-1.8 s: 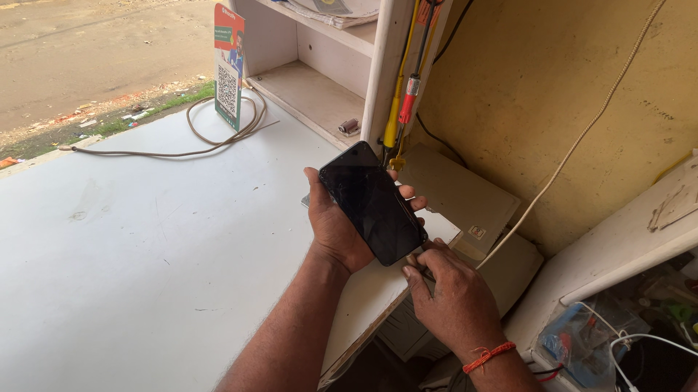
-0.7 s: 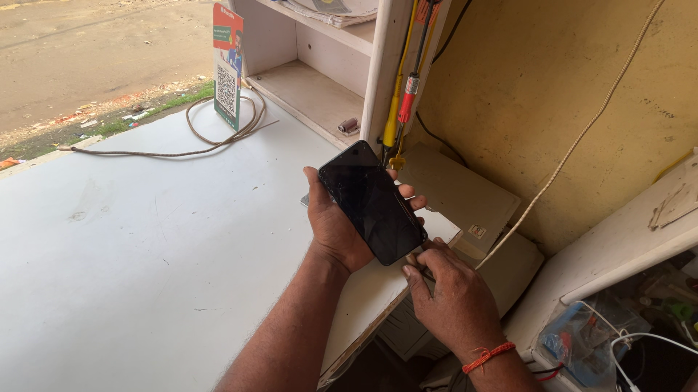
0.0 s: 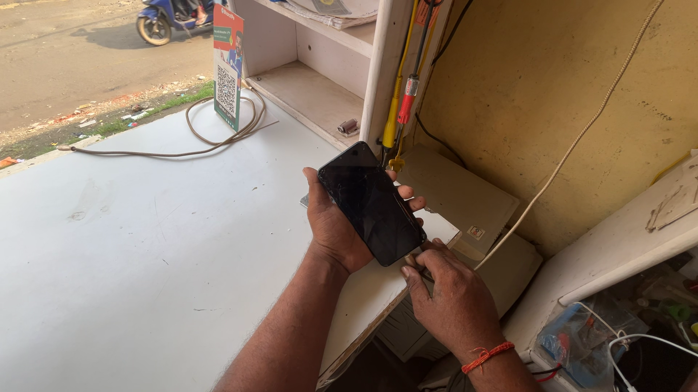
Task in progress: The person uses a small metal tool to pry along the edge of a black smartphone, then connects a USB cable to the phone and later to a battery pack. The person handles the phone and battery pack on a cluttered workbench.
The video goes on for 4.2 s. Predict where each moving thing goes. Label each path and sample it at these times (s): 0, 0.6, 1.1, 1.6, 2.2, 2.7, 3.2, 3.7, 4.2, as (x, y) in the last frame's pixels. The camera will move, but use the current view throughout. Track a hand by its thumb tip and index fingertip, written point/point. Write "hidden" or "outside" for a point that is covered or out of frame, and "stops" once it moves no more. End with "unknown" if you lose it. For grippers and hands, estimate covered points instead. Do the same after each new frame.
right hand: (406, 269)/(420, 272) (406, 269)/(420, 271) (406, 268)/(419, 269) (406, 268)/(420, 269) (409, 269)/(420, 269) (414, 271)/(417, 266) (416, 270)/(415, 258) stops

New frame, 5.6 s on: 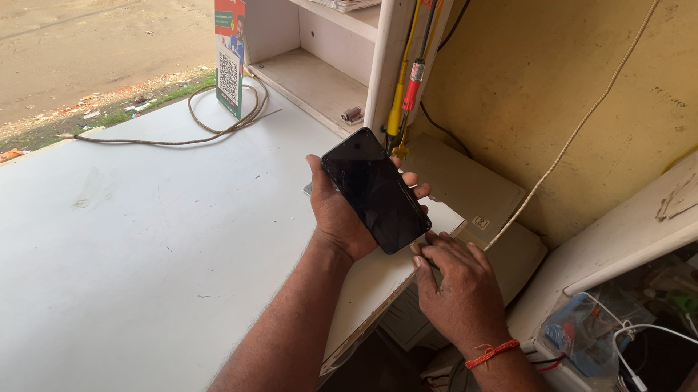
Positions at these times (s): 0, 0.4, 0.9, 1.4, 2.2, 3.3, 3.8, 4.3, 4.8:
black smartphone with cracked screen: (375, 191) (375, 192) (375, 192) (375, 193) (375, 192) (371, 192) (372, 191) (364, 187) (333, 178)
beige USB charging cable: (565, 149) (567, 145) (567, 144) (570, 144) (576, 147) (575, 138) (574, 138) (572, 138) (563, 130)
left hand: (300, 157)/(392, 162) (300, 159)/(392, 164) (303, 162)/(392, 165) (301, 158)/(393, 166) (296, 165)/(387, 162) (294, 160)/(387, 160) (295, 162)/(388, 161) (284, 164)/(375, 150) (257, 176)/(336, 143)
right hand: (419, 260)/(424, 254) (418, 259)/(424, 255) (418, 262)/(423, 256) (418, 261)/(424, 257) (413, 252)/(419, 244) (414, 251)/(421, 247) (415, 251)/(422, 248) (415, 250)/(421, 247) (411, 248)/(418, 240)

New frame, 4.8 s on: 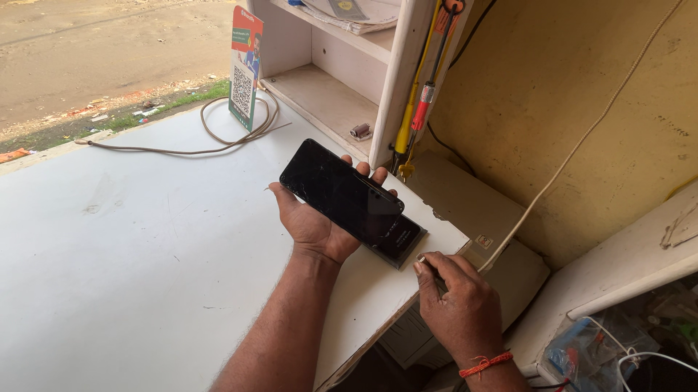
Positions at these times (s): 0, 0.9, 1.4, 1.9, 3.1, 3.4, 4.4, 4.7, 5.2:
black smartphone with cracked screen: (341, 192) (294, 189) (296, 189) (284, 190) stops
left hand: (266, 187)/(345, 157) (215, 186)/(287, 149) (215, 184)/(288, 151) (205, 190)/(269, 154) (210, 181)/(281, 155) stops
right hand: (418, 264)/(425, 257) (423, 259)/(420, 248) (421, 255)/(419, 246) (423, 254)/(421, 244) (424, 255)/(425, 244) stops

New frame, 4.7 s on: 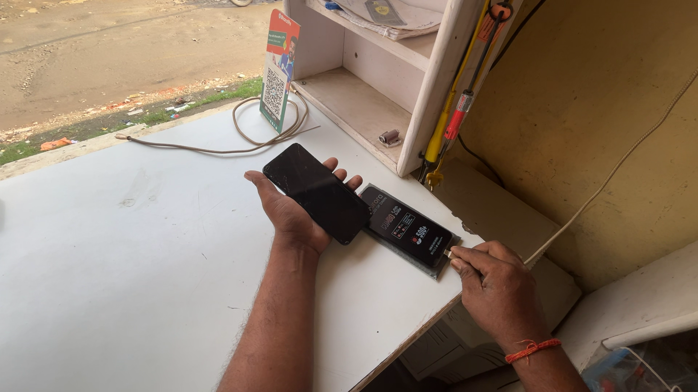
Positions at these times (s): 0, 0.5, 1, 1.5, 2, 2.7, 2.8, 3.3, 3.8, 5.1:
black smartphone with cracked screen: (316, 193) (317, 193) (317, 194) (317, 194) (317, 194) (317, 195) (319, 195) (317, 194) (317, 195) (334, 195)
beige USB charging cable: (619, 166) (619, 172) (622, 172) (618, 169) (624, 171) (619, 170) (617, 169) (617, 170) (620, 168) (621, 149)
left hand: (243, 178)/(312, 158) (243, 177)/(315, 158) (243, 177)/(321, 160) (245, 177)/(316, 159) (244, 177)/(319, 159) (245, 177)/(321, 161) (244, 175)/(323, 161) (243, 176)/(319, 159) (245, 176)/(320, 160) (252, 171)/(348, 169)
right hand: (455, 261)/(453, 252) (453, 261)/(453, 251) (455, 261)/(458, 235) (454, 261)/(458, 232) (453, 260)/(455, 226) (453, 266)/(457, 231) (453, 265)/(456, 231) (455, 265)/(454, 233) (452, 262)/(454, 234) (457, 273)/(458, 264)

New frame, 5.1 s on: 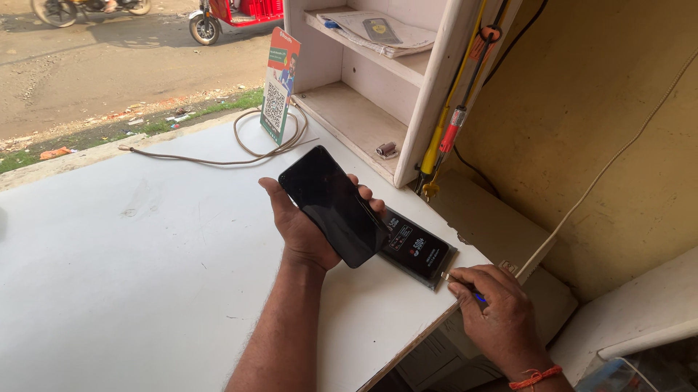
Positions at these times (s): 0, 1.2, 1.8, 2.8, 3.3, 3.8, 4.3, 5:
black smartphone with cracked screen: (333, 206) (312, 227) stops
beige USB charging cable: (611, 163) (601, 159) (596, 165) (599, 192) (603, 194) (598, 184) (603, 187) (623, 193)
black phone-shaped pack with printed text: (407, 240) (407, 240) (407, 240) (399, 248) (397, 242) stops
left hand: (252, 182)/(346, 180) (299, 191)/(283, 198) (387, 254)/(399, 193) (396, 286)/(426, 240) (398, 279)/(429, 232) (411, 282)/(427, 234) (414, 283)/(427, 235) (412, 284)/(427, 240)
right hand: (453, 284)/(455, 275) (458, 277)/(457, 270) (453, 257)/(452, 250) (458, 283)/(459, 273) (449, 283)/(448, 271) (447, 276)/(447, 267) (447, 278)/(449, 268) (441, 282)/(444, 272)

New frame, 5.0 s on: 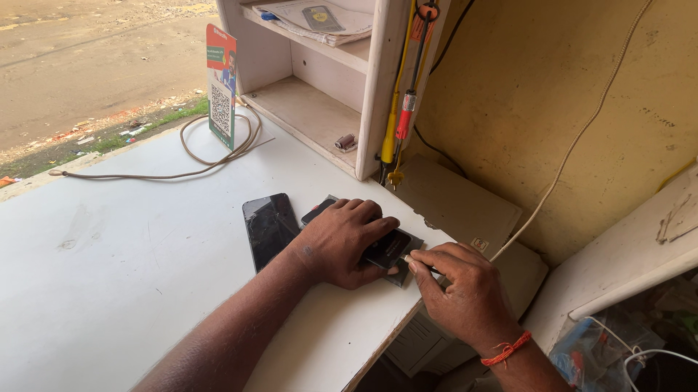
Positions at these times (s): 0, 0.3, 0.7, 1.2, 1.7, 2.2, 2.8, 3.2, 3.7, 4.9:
beige USB charging cable: (569, 152) (575, 149) (566, 150) (572, 152) (570, 152) (570, 151) (571, 150) (558, 146) (559, 144) (550, 130)
left hand: (386, 272)/(395, 226) (376, 264)/(395, 225) (377, 265)/(395, 223) (378, 266)/(395, 223) (380, 266)/(396, 224) (382, 266)/(396, 225) (383, 267)/(396, 224) (392, 270)/(402, 219) (391, 279)/(401, 223) (248, 201)/(228, 196)
right hand: (414, 265)/(415, 255) (414, 265)/(416, 255) (413, 265)/(413, 255) (417, 263)/(417, 254) (415, 263)/(416, 253) (412, 263)/(414, 254) (413, 264)/(414, 255) (419, 258)/(420, 246) (420, 257)/(421, 248) (402, 255)/(404, 235)

